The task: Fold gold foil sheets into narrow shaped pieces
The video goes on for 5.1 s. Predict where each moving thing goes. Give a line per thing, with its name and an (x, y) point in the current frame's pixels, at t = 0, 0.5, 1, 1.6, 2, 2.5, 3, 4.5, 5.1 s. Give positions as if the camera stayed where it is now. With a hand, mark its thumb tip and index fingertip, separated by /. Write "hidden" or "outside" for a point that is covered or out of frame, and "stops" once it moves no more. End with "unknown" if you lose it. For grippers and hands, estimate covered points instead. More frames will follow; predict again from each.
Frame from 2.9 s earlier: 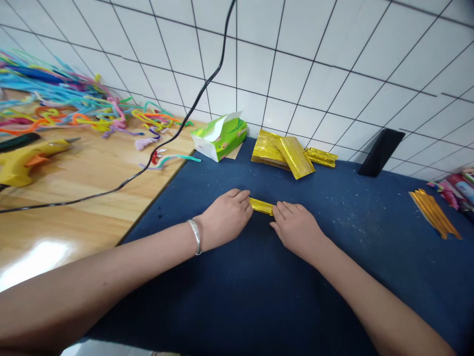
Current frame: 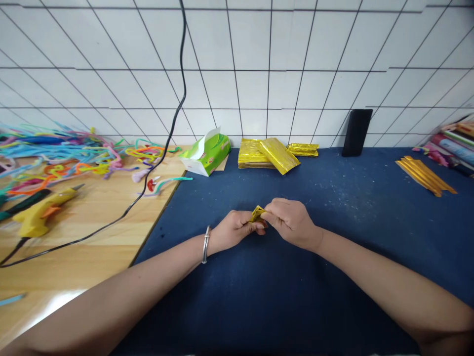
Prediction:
folded gold foil strip: (258, 213) (260, 202) (257, 198) (255, 201) stops
left hand: (262, 226)/(263, 233) (256, 211)/(256, 217) (245, 202)/(245, 207) (239, 202)/(236, 204) (240, 207)/(246, 204) (242, 211)/(246, 210) (242, 211)/(247, 209) (240, 205)/(240, 207) (239, 207)/(238, 210)
right hand: (264, 214)/(268, 221) (273, 198)/(272, 201) (273, 199)/(273, 200) (272, 204)/(271, 206) (272, 204)/(270, 206) (271, 205)/(266, 201) (269, 209)/(263, 209) (269, 205)/(273, 209) (268, 205)/(274, 208)

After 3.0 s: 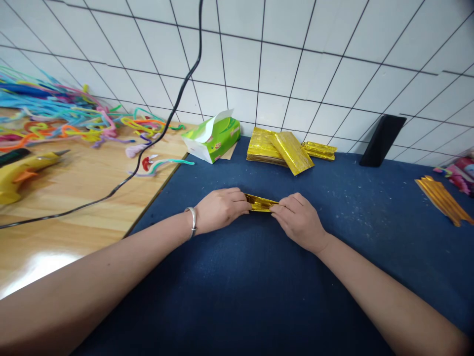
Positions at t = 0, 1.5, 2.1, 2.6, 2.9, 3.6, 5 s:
left hand: (247, 212)/(252, 210) (245, 204)/(245, 207) (243, 206)/(242, 210) (244, 206)/(246, 209) (250, 214)/(248, 211) (252, 224)/(257, 220) (255, 226)/(262, 206)
right hand: (278, 215)/(271, 213) (277, 209)/(281, 215) (276, 209)/(282, 213) (277, 209)/(281, 212) (278, 209)/(280, 211) (270, 217)/(263, 212) (273, 228)/(263, 228)

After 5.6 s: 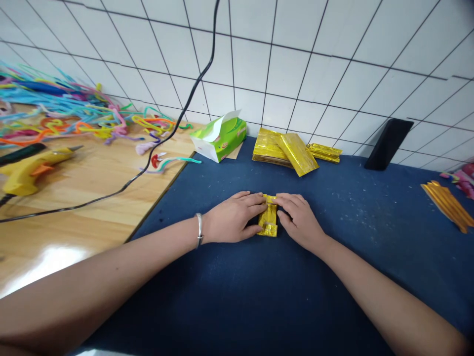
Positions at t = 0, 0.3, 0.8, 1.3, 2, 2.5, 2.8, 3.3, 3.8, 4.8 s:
folded gold foil strip: (268, 216) (270, 218) (267, 216) (262, 206) stops
left hand: (260, 228)/(271, 209) (261, 234)/(273, 212) (258, 223)/(271, 212) (250, 204)/(260, 204) (249, 222)/(249, 216) (249, 205)/(248, 209) (250, 206)/(249, 207) (250, 206)/(250, 207) (249, 211)/(248, 212) (251, 206)/(250, 206)
right hand: (284, 212)/(273, 202) (284, 212)/(272, 200) (282, 210)/(275, 206) (279, 209)/(275, 208) (280, 209)/(276, 208) (280, 203)/(281, 210) (280, 204)/(282, 209) (281, 203)/(282, 197) (282, 204)/(276, 201) (279, 201)/(274, 199)

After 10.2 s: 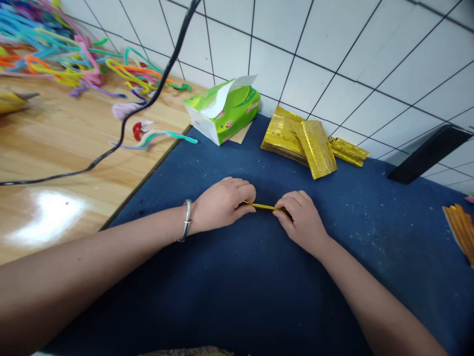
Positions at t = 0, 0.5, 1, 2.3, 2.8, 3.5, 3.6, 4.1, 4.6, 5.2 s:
folded gold foil strip: (264, 207) (270, 209) (266, 214) (266, 209) (269, 211) (266, 224) (267, 222) (269, 217) stops
left hand: (255, 206)/(249, 205) (260, 211)/(262, 210) (258, 215)/(256, 217) (263, 215)/(267, 210) (259, 211)/(257, 210) (262, 223)/(256, 225) (261, 223)/(258, 223) (262, 222)/(256, 219) stops
right hand: (276, 210)/(276, 209) (278, 214)/(273, 211) (274, 220)/(272, 216) (274, 216)/(272, 212) (278, 218)/(276, 215) (272, 226)/(269, 225) (274, 224)/(268, 220) (278, 221)/(274, 219) (281, 217)/(274, 214) (279, 217)/(283, 223)

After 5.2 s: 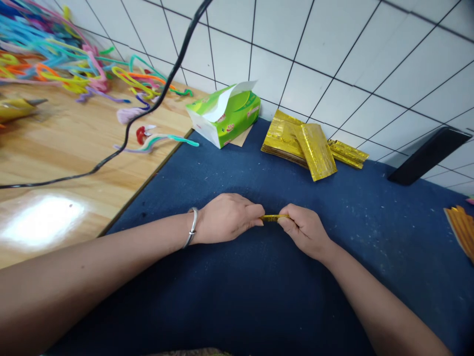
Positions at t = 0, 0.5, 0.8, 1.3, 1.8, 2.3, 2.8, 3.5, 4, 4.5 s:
right hand: (279, 219)/(283, 225) (281, 223)/(299, 236) (279, 221)/(288, 234) (276, 225)/(286, 233) (276, 226)/(286, 234) (276, 226)/(285, 234) (275, 227)/(285, 235) stops

